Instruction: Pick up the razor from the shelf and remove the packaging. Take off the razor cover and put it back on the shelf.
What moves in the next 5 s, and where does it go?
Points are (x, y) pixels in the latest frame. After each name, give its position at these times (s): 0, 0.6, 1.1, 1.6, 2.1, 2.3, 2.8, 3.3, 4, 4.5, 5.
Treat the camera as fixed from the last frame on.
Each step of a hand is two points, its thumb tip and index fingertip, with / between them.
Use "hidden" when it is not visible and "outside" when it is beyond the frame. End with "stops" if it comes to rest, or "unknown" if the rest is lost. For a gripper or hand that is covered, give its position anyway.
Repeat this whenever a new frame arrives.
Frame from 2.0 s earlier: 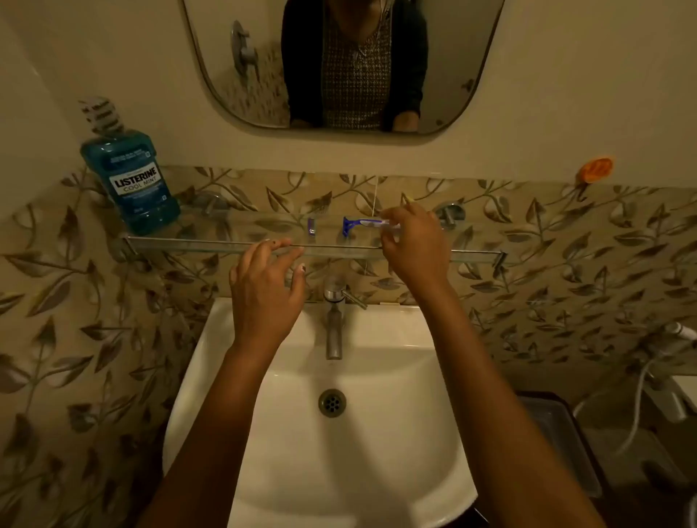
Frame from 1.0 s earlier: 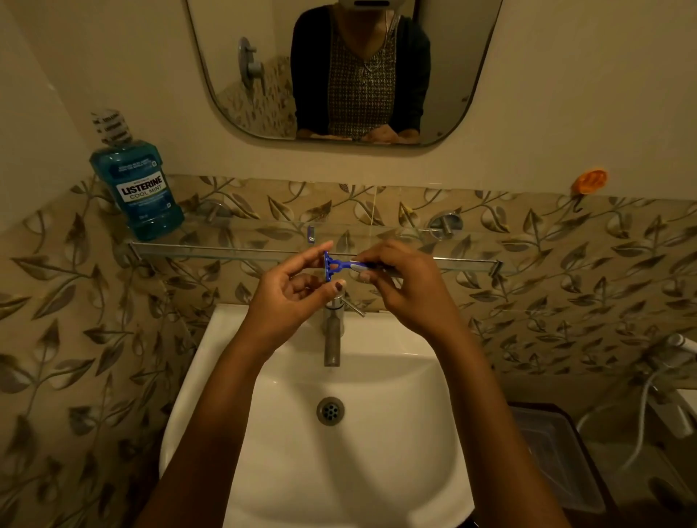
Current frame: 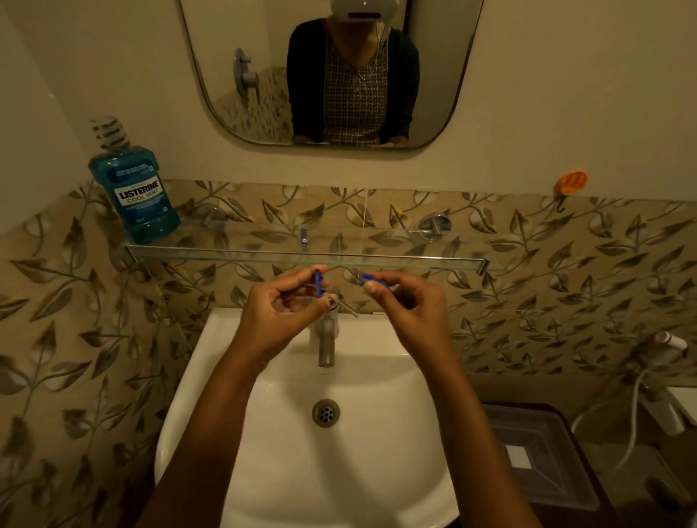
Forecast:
blue and grey razor handle: (383, 285) (400, 269) (395, 275) (377, 278) (366, 277) (365, 286) (362, 298) (361, 306) (364, 309) (361, 315) (360, 326)
blue razor cartridge: (318, 283) (342, 233) (340, 239) stops
blue razor cartridge with clear cover: (304, 235) hidden hidden (306, 226) (334, 270) (333, 282) (330, 292) (332, 301) (334, 302) (332, 305) (334, 317)
left hand: (332, 305)/(326, 265) (351, 249)/(341, 231) (313, 239)/(307, 209) (314, 237)/(315, 215) (327, 282)/(341, 257) (325, 288)/(341, 265) (321, 301)/(336, 277) (327, 310)/(339, 287) (326, 309)/(340, 290) (324, 313)/(336, 290) (331, 329)/(338, 304)
right hand: (366, 285)/(365, 275) (381, 265)/(380, 256) (379, 271)/(376, 263) (361, 276)/(358, 268) (349, 278)/(348, 265) (344, 286)/(341, 272) (339, 291)/(339, 281) (340, 296)/(339, 289) (340, 299)/(338, 295) (331, 309)/(339, 296) (326, 324)/(338, 314)

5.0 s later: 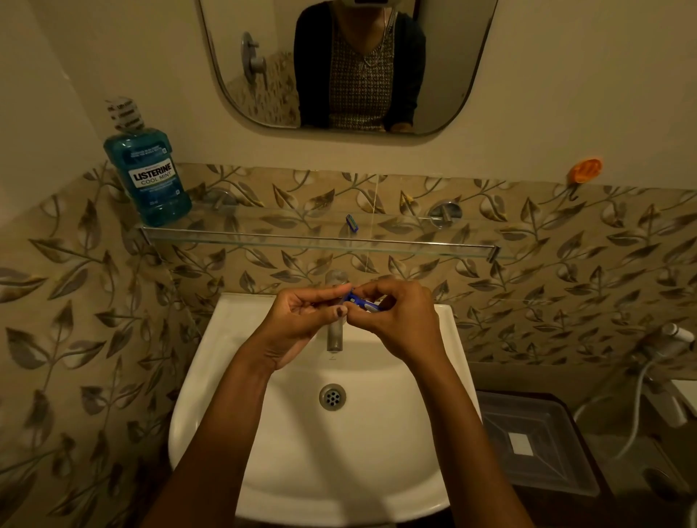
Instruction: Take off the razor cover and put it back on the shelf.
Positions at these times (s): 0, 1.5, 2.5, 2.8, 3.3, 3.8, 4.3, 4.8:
blue and grey razor handle: (372, 307) (376, 315) (384, 325) (386, 318) (382, 299) (375, 302) (374, 296) (379, 305)
blue razor cartridge with clear cover: (346, 298) (350, 310) (402, 286) (377, 282) (355, 291) (348, 295) (349, 285) (392, 269)
left hand: (344, 310)/(351, 286) (348, 324)/(353, 294) (342, 299)/(347, 275) (344, 300)/(346, 274) (349, 307)/(353, 275) (349, 312)/(353, 281) (348, 298)/(352, 267) (344, 284)/(348, 260)
right hand: (339, 304)/(350, 295) (347, 317)/(348, 304) (410, 287)/(386, 286) (383, 284)/(372, 285) (359, 297)/(357, 285) (352, 299)/(350, 291) (362, 296)/(356, 274) (391, 285)/(379, 271)

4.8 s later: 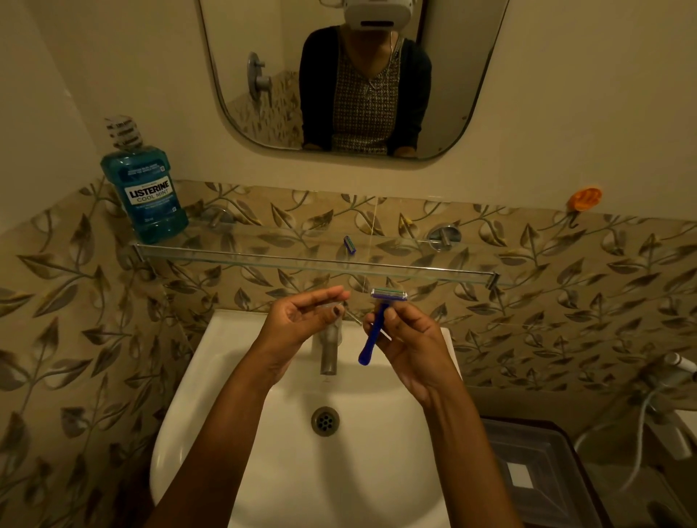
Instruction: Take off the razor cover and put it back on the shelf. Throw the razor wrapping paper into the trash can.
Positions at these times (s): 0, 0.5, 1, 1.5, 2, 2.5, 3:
blue and grey razor handle: (375, 331) (414, 246) (396, 242) (399, 243) (407, 245) stops
blue razor cartridge: (350, 246) (350, 246) (350, 246) (350, 243) (353, 237) (442, 342) (549, 439)
blue razor cartridge with clear cover: (389, 295) (386, 240) (374, 248) (373, 245) (375, 248) (375, 248) hidden
left hand: (338, 311)/(344, 286) (333, 286)/(338, 272) (330, 271)/(335, 256) (359, 253)/(352, 228) (361, 247)/(357, 222) (451, 357)/(449, 325) (566, 453)/(559, 422)
right hand: (386, 313)/(375, 298) (404, 246)/(400, 228) (392, 245)/(381, 231) (392, 238)/(386, 228) (411, 254)/(404, 243) (501, 355)/(496, 338) (605, 450)/(599, 436)

